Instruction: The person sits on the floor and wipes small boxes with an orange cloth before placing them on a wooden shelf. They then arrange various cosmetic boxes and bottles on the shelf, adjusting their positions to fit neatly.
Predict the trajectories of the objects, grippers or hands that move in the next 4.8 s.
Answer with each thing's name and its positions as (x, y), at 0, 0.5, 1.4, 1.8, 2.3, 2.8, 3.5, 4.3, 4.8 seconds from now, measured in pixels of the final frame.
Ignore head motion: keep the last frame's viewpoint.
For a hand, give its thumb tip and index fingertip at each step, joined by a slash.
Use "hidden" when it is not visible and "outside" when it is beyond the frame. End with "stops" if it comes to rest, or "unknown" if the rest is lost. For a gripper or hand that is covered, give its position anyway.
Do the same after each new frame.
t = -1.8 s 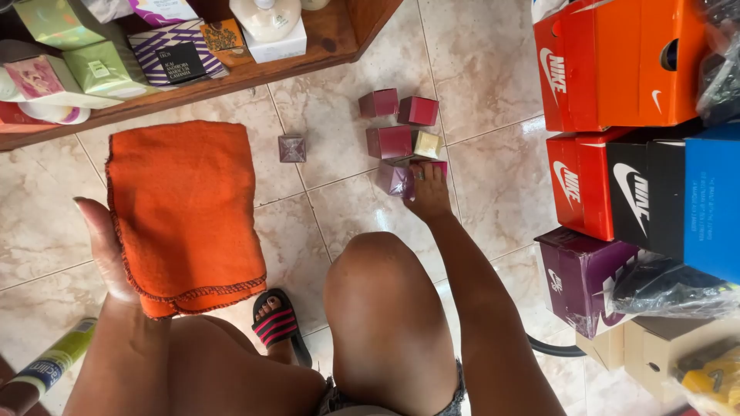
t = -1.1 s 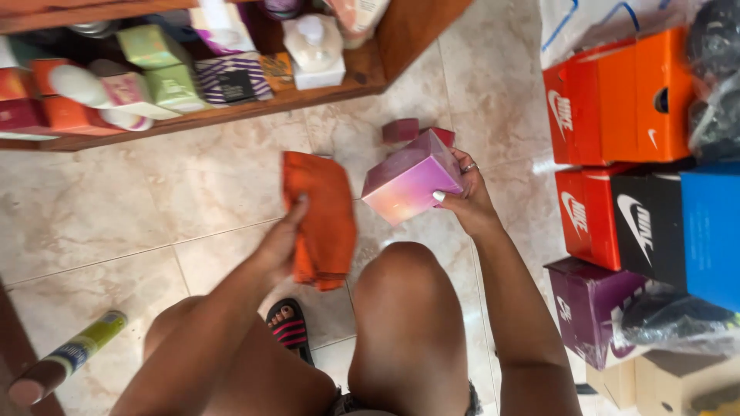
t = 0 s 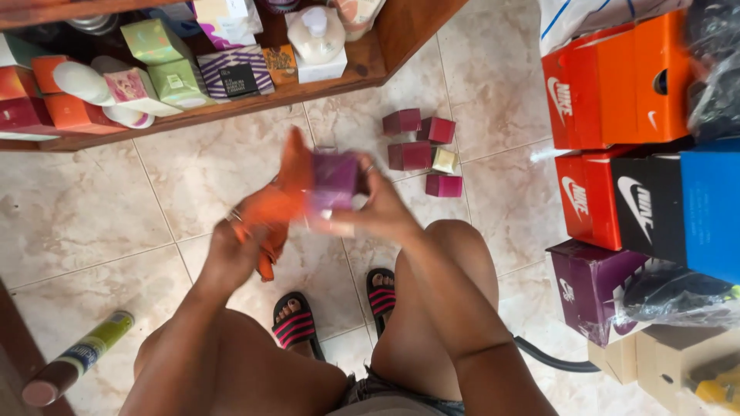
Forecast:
orange cloth: (275, 206) (265, 225) (218, 205) (236, 192) (248, 189) (306, 210) (293, 186) (284, 186) (284, 187)
purple-pink gradient box: (333, 191) (269, 170) (274, 200) (267, 200) (267, 200) (267, 200) hidden hidden hidden
tall slim maroon box: (402, 121) (402, 121) (402, 121) (389, 123) (398, 115) (325, 157) (345, 203) outside outside
left hand: (270, 225)/(259, 255) (276, 198)/(265, 161) (219, 219)/(228, 226) (225, 199)/(237, 197) (226, 185)/(250, 185) (292, 178)/(301, 182) (272, 212)/(277, 173) (276, 190)/(283, 194) (273, 196)/(276, 204)
right hand: (328, 224)/(340, 159) (264, 185)/(271, 116) (288, 215)/(283, 188) (391, 136)/(399, 101) (411, 124)/(418, 103) (358, 156)/(355, 129) (325, 208)/(322, 178) outside outside

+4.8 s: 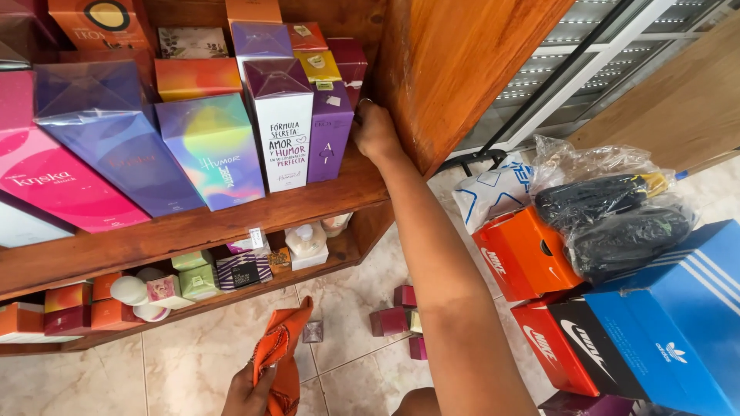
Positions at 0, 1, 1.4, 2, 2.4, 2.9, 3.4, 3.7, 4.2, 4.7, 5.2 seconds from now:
orange cloth: (281, 356) (244, 338) (242, 343) (257, 326) (264, 335) (286, 359) (281, 357) (281, 352) (272, 359) (183, 338) (224, 362)
tall slim maroon box: (349, 69) hidden hidden hidden hidden hidden (342, 44) (342, 44) hidden hidden hidden
slim pale pink box: (313, 332) (313, 332) (318, 325) (309, 354) (318, 346) (361, 283) (378, 128) (352, 89) (351, 84) hidden hidden
left hand: (271, 366)/(273, 374) (227, 343)/(240, 337) (226, 343)/(238, 341) (258, 329)/(270, 349) (262, 336)/(272, 354) (264, 335)/(293, 339) (257, 339)/(280, 340) (256, 337)/(281, 332) (247, 341)/(275, 339) (179, 338)/(185, 340) (212, 346)/(217, 360)
right hand: (351, 119)/(350, 122) (362, 295)/(348, 283) (316, 350)/(329, 307) (312, 350)/(312, 344) (322, 345)/(320, 333) (349, 304)/(368, 277) (375, 144)/(379, 149) (349, 119)/(348, 100) (344, 128)/(337, 112) (376, 306)/(366, 285) (283, 397)/(280, 360)

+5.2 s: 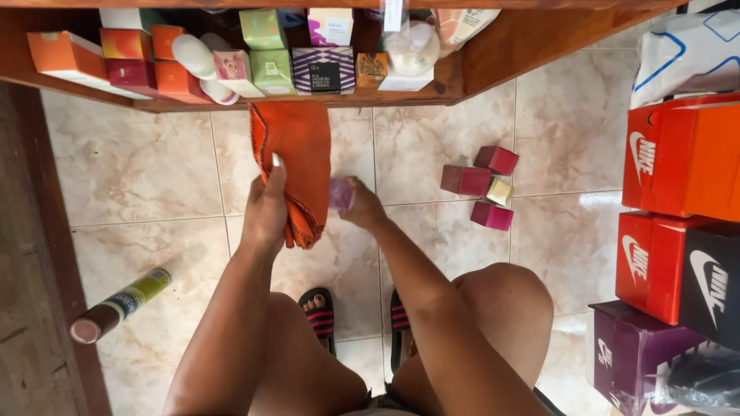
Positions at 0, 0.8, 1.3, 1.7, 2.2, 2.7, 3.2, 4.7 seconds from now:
orange cloth: (296, 171) (319, 178) (349, 182) (335, 175) (332, 177) (333, 177) (341, 172) (368, 139)
purple-pink gradient box: (340, 194) (397, 187) (436, 155) outside outside outside outside hidden
left hand: (286, 151)/(288, 166) (310, 160)/(329, 172) (324, 156)/(348, 161) (304, 147)/(329, 149) (302, 149)/(328, 153) (304, 148)/(326, 150) (312, 143)/(331, 145) (382, 137)/(356, 143)
right hand: (340, 213)/(342, 178) (414, 190)/(411, 148) (443, 190)/(454, 124) (676, 33)/outside outside outside outside (448, 285)/(478, 294)

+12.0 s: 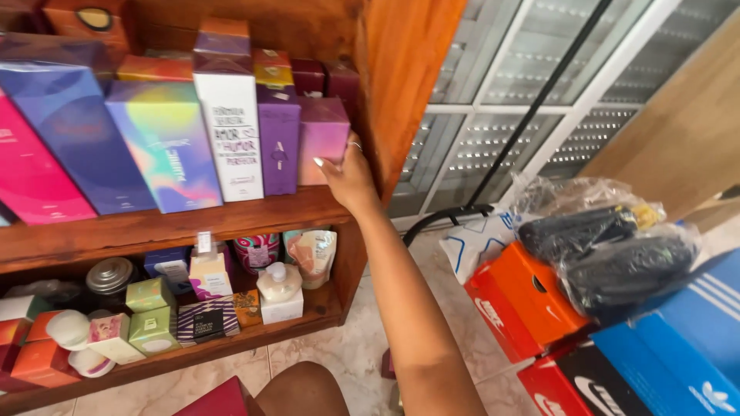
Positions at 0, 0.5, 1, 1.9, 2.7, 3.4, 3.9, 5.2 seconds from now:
purple-pink gradient box: (323, 140) (316, 126) (313, 127) (305, 110) (305, 110) (305, 110) hidden hidden
wide dark red box: hidden hidden hidden (350, 168) (345, 154) (346, 152) (351, 146) (332, 162)
right hand: (317, 161)/(344, 128) (310, 148)/(332, 124) (306, 147)/(324, 128) (342, 193)/(368, 158) (328, 183)/(321, 159) (374, 130)/(332, 124) (379, 126)/(318, 119) (415, 404)/(405, 384)

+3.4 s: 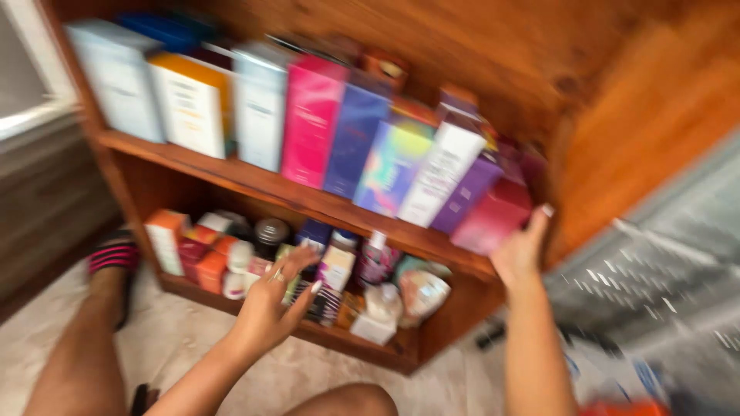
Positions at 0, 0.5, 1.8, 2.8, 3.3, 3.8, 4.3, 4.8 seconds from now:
wide dark red box: (494, 217) (504, 214) (478, 220) hidden hidden hidden hidden hidden
slim gold box: hidden hidden outside (272, 91) (284, 91) (291, 87) stops
left hand: (312, 287)/(316, 256) (238, 162)/(231, 141) outside (175, 309)/(180, 290) (274, 182)/(270, 162) (299, 185)/(296, 153) (301, 188)/(299, 155) (271, 167)/(249, 131)
right hand: (547, 209)/(503, 190) (554, 207)/(502, 181) outside (269, 38)/(266, 42) (299, 12)/(302, 15) (295, 46)/(338, 38) (289, 50)/(341, 34) (282, 47)/(323, 37)

